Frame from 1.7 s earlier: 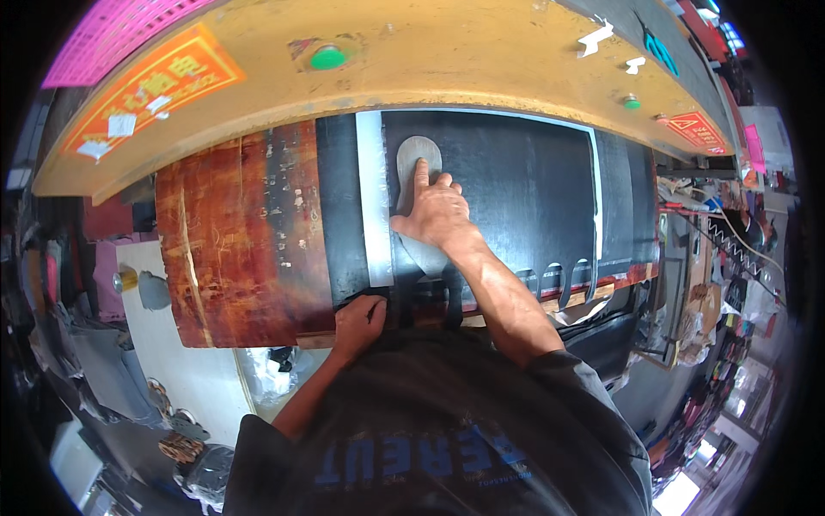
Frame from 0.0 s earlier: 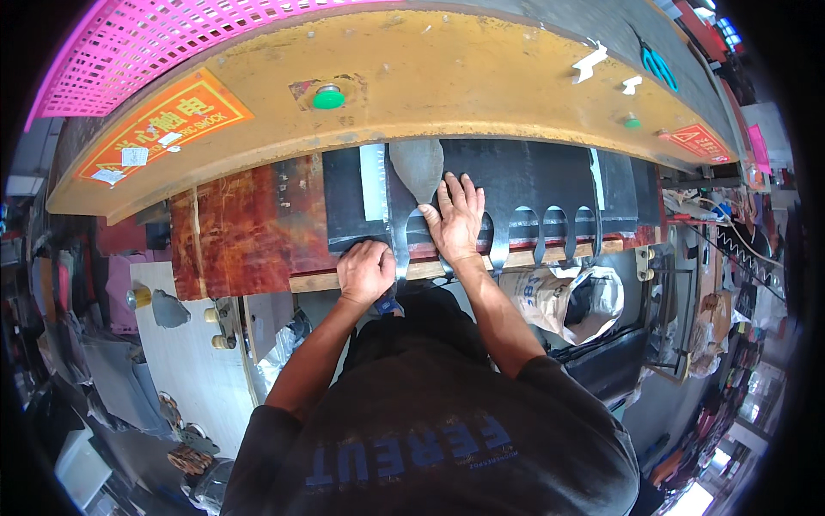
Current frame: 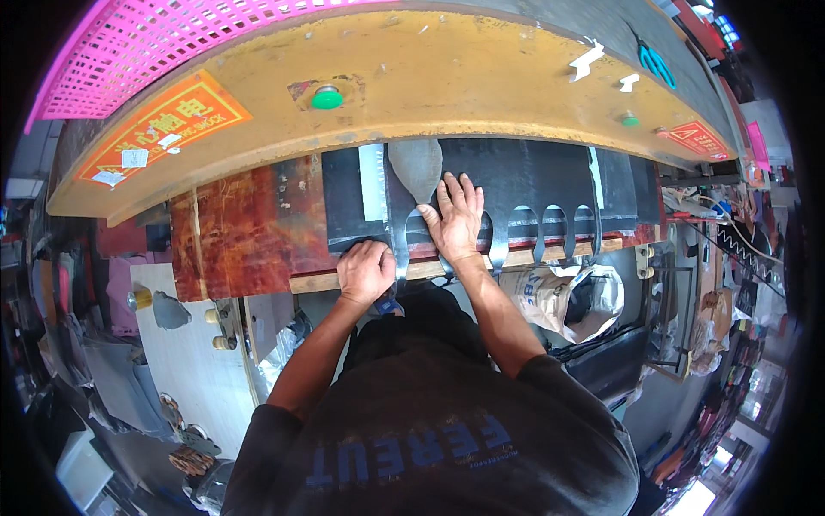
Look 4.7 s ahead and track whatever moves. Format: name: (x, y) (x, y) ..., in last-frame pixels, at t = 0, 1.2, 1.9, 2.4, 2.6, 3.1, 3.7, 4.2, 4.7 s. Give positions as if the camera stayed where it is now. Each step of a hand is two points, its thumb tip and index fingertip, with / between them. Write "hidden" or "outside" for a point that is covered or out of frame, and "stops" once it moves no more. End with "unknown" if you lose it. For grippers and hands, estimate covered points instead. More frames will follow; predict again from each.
sole-shaped metal cutting die: (416, 165) (416, 165) (416, 165) (475, 215) (484, 198) (454, 159) (454, 159) (454, 159) (479, 178)
black sheet with sole cutouts: (496, 191) (491, 165) (496, 189) (500, 234) (510, 235) (515, 193) (529, 164) (511, 179) (505, 213)
red-brown wooden sliding board: (387, 219) (420, 183) (416, 219) (414, 261) (417, 260) (457, 210) (493, 178) (461, 199) (450, 235)
left hand: (387, 251)/(384, 252) (373, 187)/(371, 189) (390, 242)/(391, 236) (415, 316)/(420, 305) (415, 312)/(421, 303) (431, 262)/(428, 250) (423, 202)/(413, 185) (433, 238)/(428, 230) (459, 273)/(456, 274)
right hand: (419, 207)/(442, 183) (500, 177)/(504, 183) (473, 212)/(489, 187) (479, 248)/(481, 205) (473, 257)/(480, 221) (586, 160)/(598, 151) (478, 195)/(481, 182) (498, 224)/(503, 207) (496, 235)/(495, 197)

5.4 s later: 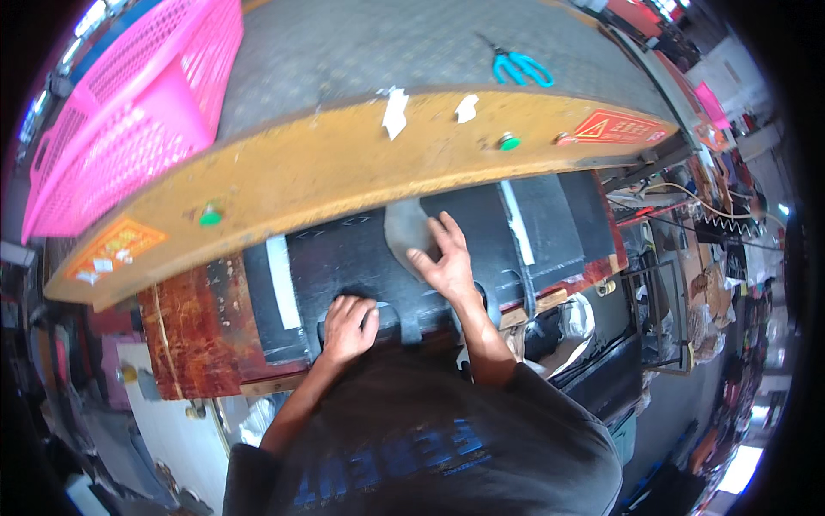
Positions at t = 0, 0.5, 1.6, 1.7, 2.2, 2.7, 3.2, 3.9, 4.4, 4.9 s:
sole-shaped metal cutting die: (409, 230) hidden (414, 244) (429, 251) (466, 251) (450, 217) (448, 212) (445, 206) (463, 235) (500, 246)
black sheet with sole cutouts: (400, 264) (392, 228) (407, 278) (409, 285) (412, 285) (403, 249) (391, 225) (406, 245) (405, 280) (412, 284)
red-brown wooden sliding board: (380, 277) (374, 250) (395, 297) (392, 310) (397, 309) (401, 269) (390, 238) (401, 268) (408, 293) (409, 302)
left hand: (373, 311)/(371, 307) (384, 278)/(373, 260) (397, 325)/(397, 322) (402, 339)/(402, 337) (406, 348)/(406, 345) (403, 313)/(403, 308) (390, 247)/(382, 250) (397, 290)/(392, 293) (419, 335)/(417, 335) (420, 343)/(418, 345)
right hand: (412, 254)/(431, 220) (434, 233)/(437, 215) (411, 297)/(414, 257) (439, 305)/(436, 268) (457, 302)/(460, 274) (460, 247)/(469, 224) (447, 227)/(450, 209) (442, 284)/(446, 269) (465, 283)/(470, 248) (493, 292)/(498, 269)

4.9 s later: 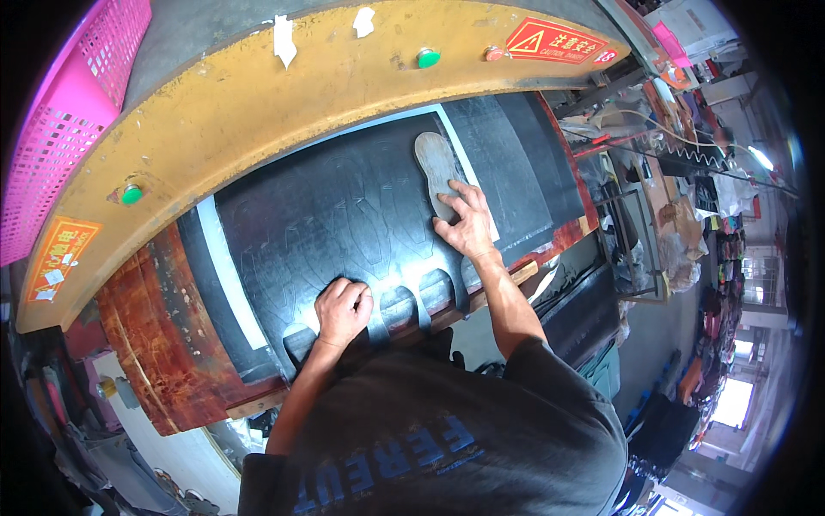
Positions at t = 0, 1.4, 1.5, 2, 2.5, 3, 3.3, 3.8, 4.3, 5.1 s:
sole-shaped metal cutting die: (440, 174) (411, 132) (411, 135) (410, 135) (409, 140) (421, 141) (425, 145) hidden hidden (463, 184)
black sheet with sole cutouts: (348, 226) (346, 178) (343, 172) (330, 174) (336, 189) (339, 193) (339, 196) (344, 191) (348, 198) (373, 238)
red-brown wooden sliding board: (348, 245) (321, 207) (310, 202) (291, 192) (316, 233) (336, 232) (333, 210) (320, 202) (325, 205) (354, 246)
left hand: (367, 288)/(364, 290) (306, 211)/(300, 219) (307, 212)/(297, 220) (300, 215)/(293, 227) (364, 257)/(358, 255) (379, 242)/(370, 252) (372, 228)/(363, 239) (360, 210)/(352, 215) (362, 216)/(353, 222) (419, 272)/(411, 280)
right hand: (439, 223)/(441, 198) (414, 168)/(437, 153) (413, 168)/(435, 154) (415, 173)/(435, 156) (430, 181)/(440, 161) (444, 172)/(448, 155) (452, 170)/(454, 152) (462, 161)/(463, 134) (462, 178)/(463, 177) (474, 225)/(466, 195)

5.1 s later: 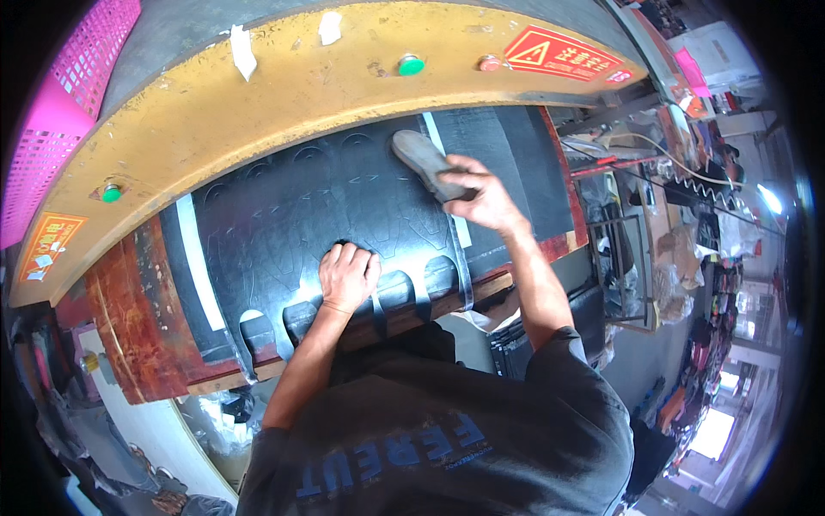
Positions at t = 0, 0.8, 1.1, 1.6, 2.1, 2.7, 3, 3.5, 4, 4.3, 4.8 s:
sole-shaped metal cutting die: (429, 165) (508, 209) stops
black sheet with sole cutouts: (329, 213) (324, 231) (329, 228) (333, 234) (298, 225) (291, 229) (291, 227) (299, 223) (301, 235) (307, 231) (331, 227)
stack of black sole cutouts: hidden hidden hidden hidden hidden hidden (220, 231) (273, 245) (294, 115) (328, 236) (352, 100)
left hand: (374, 253)/(365, 260) (299, 316)/(292, 315) (281, 322)/(263, 325) (262, 353)/(266, 357) (241, 327)/(252, 339) (231, 320)/(237, 336) (226, 313)/(235, 329) (268, 294)/(269, 311) (262, 302)/(261, 316) (310, 277)/(310, 289) (322, 286)/(322, 292)
right hand: (438, 210)/(431, 177) (472, 252)/(476, 259) (457, 254)/(457, 264) (464, 279)/(469, 280) (279, 307)/(248, 279) (272, 325)/(235, 297) (239, 243)/(227, 235) (315, 290)/(277, 282) (310, 119)/(337, 152) (352, 260)/(319, 239) (368, 116)/(362, 104)

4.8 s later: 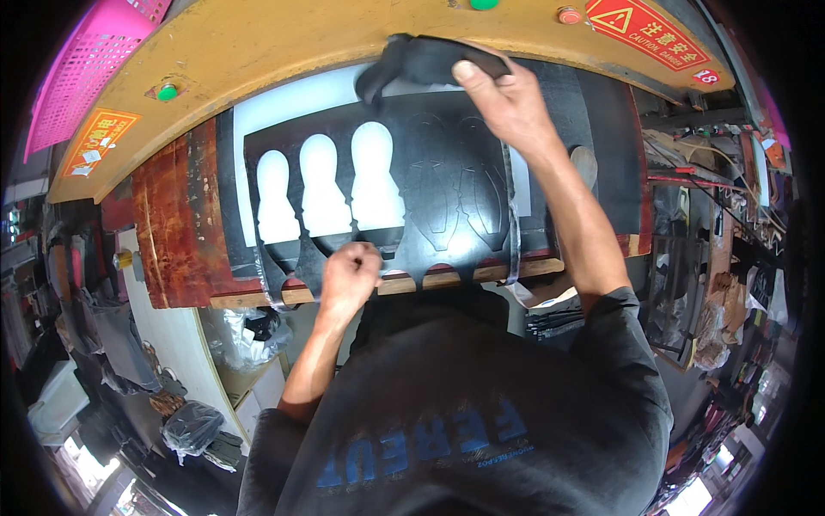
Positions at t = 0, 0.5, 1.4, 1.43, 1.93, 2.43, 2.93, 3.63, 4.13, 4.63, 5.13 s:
stack of black sole cutouts: (432, 64) (442, 174) (537, 117) (540, 101) (461, 107) (358, 186) (352, 192) (380, 197) (365, 195) (326, 223) (322, 224)
left hand: (374, 244)/(373, 248) (400, 219)/(397, 233) (461, 215)/(457, 228) (464, 215)/(461, 229) (356, 142)/(337, 111) (323, 197)/(318, 175) (345, 202)/(344, 192) (363, 215)/(368, 202) (350, 213)/(362, 203) (318, 246)/(322, 226) (308, 237)/(315, 220)
right hand: (447, 86)/(443, 69) (447, 222)/(429, 200) (543, 136)/(539, 127) (563, 111)/(555, 107) (530, 74)/(508, 62) (412, 154)/(408, 146) (423, 144)/(419, 135) (450, 163)/(415, 146) (402, 204)/(398, 183) (355, 234)/(350, 223) (347, 237)/(346, 218)

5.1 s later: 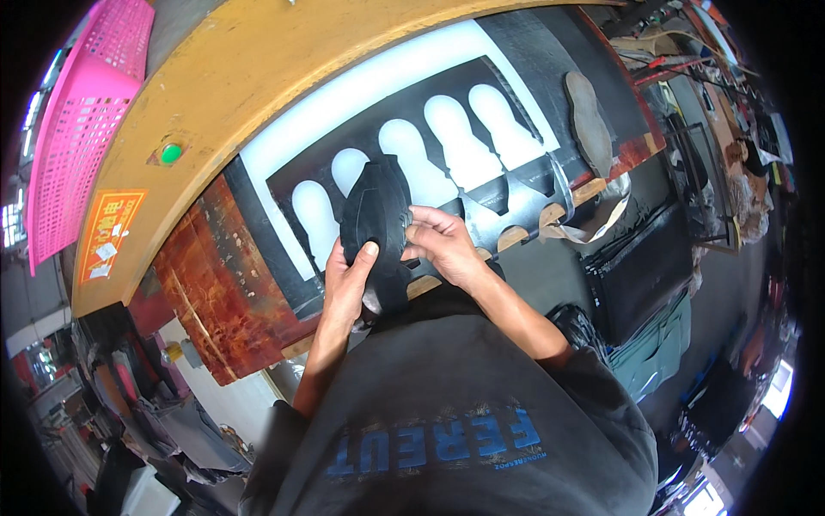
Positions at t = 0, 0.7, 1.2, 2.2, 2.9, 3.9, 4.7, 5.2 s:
stack of black sole cutouts: (378, 226) (383, 228) (383, 222) (420, 207) (478, 222) (444, 249) (353, 192) (292, 339)
left hand: (370, 242)/(368, 226) (355, 233)/(366, 217) (357, 230)/(368, 211) (358, 205)/(403, 192) (470, 228)/(468, 215) (429, 256)/(440, 253) (316, 186)/(345, 192) (251, 337)/(269, 323)
right hand: (408, 228)/(397, 212) (417, 231)/(399, 210) (423, 217)/(416, 190) (456, 207)/(451, 194) (624, 207)/(616, 201) (464, 249)/(459, 241) (667, 308)/(660, 300) (557, 267)/(553, 267)

